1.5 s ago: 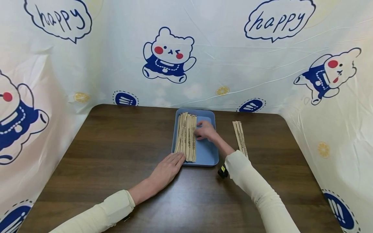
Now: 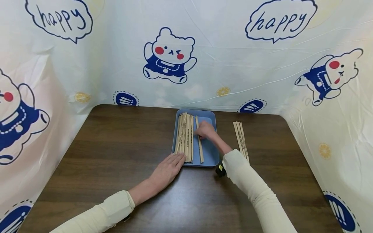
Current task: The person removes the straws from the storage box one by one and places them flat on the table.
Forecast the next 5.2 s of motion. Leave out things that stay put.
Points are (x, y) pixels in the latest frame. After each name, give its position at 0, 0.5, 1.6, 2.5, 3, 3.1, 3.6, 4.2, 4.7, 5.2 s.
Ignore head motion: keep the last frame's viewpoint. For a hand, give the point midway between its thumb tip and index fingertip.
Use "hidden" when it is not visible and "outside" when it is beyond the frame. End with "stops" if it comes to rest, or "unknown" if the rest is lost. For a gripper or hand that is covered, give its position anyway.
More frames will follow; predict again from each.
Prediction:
paper-wrapped straw: (199, 139) (207, 134) (244, 142) (249, 144) stops
right hand: (194, 133) (201, 126) (236, 133) (240, 138) (240, 137) (240, 137) (236, 129) (211, 124) (197, 129) (189, 132)

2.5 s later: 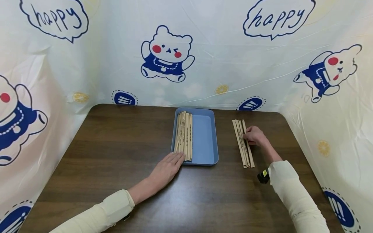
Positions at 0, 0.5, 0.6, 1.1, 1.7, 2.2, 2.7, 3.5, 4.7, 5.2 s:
paper-wrapped straw: hidden hidden hidden hidden (191, 138) (191, 138) (191, 138) (193, 138) (208, 131) (226, 130)
right hand: (239, 136) (239, 135) (239, 135) (235, 127) (209, 123) (196, 128) (188, 131) (190, 134) (202, 125) (221, 124)

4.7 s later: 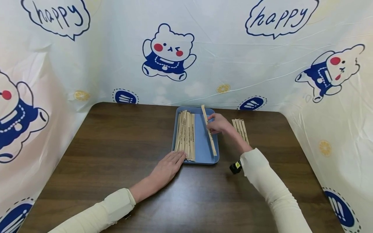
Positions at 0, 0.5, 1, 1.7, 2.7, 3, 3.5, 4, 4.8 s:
paper-wrapped straw: (209, 130) (227, 130) (247, 137) (251, 140) stops
right hand: (203, 124) (222, 124) (240, 130) (245, 134) (245, 130) (234, 126) (209, 123) (196, 130) (190, 133)

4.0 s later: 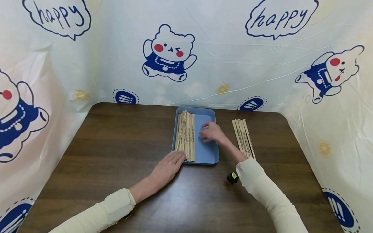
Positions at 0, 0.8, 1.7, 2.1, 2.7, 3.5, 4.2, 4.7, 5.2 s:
paper-wrapped straw: (193, 137) (194, 137) (195, 137) (200, 137) (212, 130) (245, 137) (253, 141) stops
right hand: (196, 130) (190, 133) (188, 135) (194, 135) (205, 126) (237, 131) (245, 137) stops

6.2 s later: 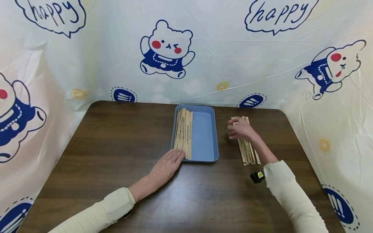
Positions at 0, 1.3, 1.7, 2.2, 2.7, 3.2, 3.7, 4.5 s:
paper-wrapped straw: hidden (191, 135) (191, 135) (191, 135) (190, 135) (196, 136) (201, 136) (217, 131)
right hand: (223, 125) (192, 130) (190, 129) (188, 129) (187, 131) (189, 132) (195, 132) (208, 124)

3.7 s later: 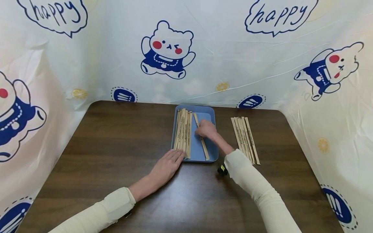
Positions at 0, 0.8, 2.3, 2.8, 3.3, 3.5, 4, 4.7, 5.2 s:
paper-wrapped straw: (201, 136) (217, 132) (252, 144) stops
right hand: (195, 132) (208, 124) (244, 136) (245, 136) (244, 135) (242, 133) (221, 126) (197, 129) (189, 130)

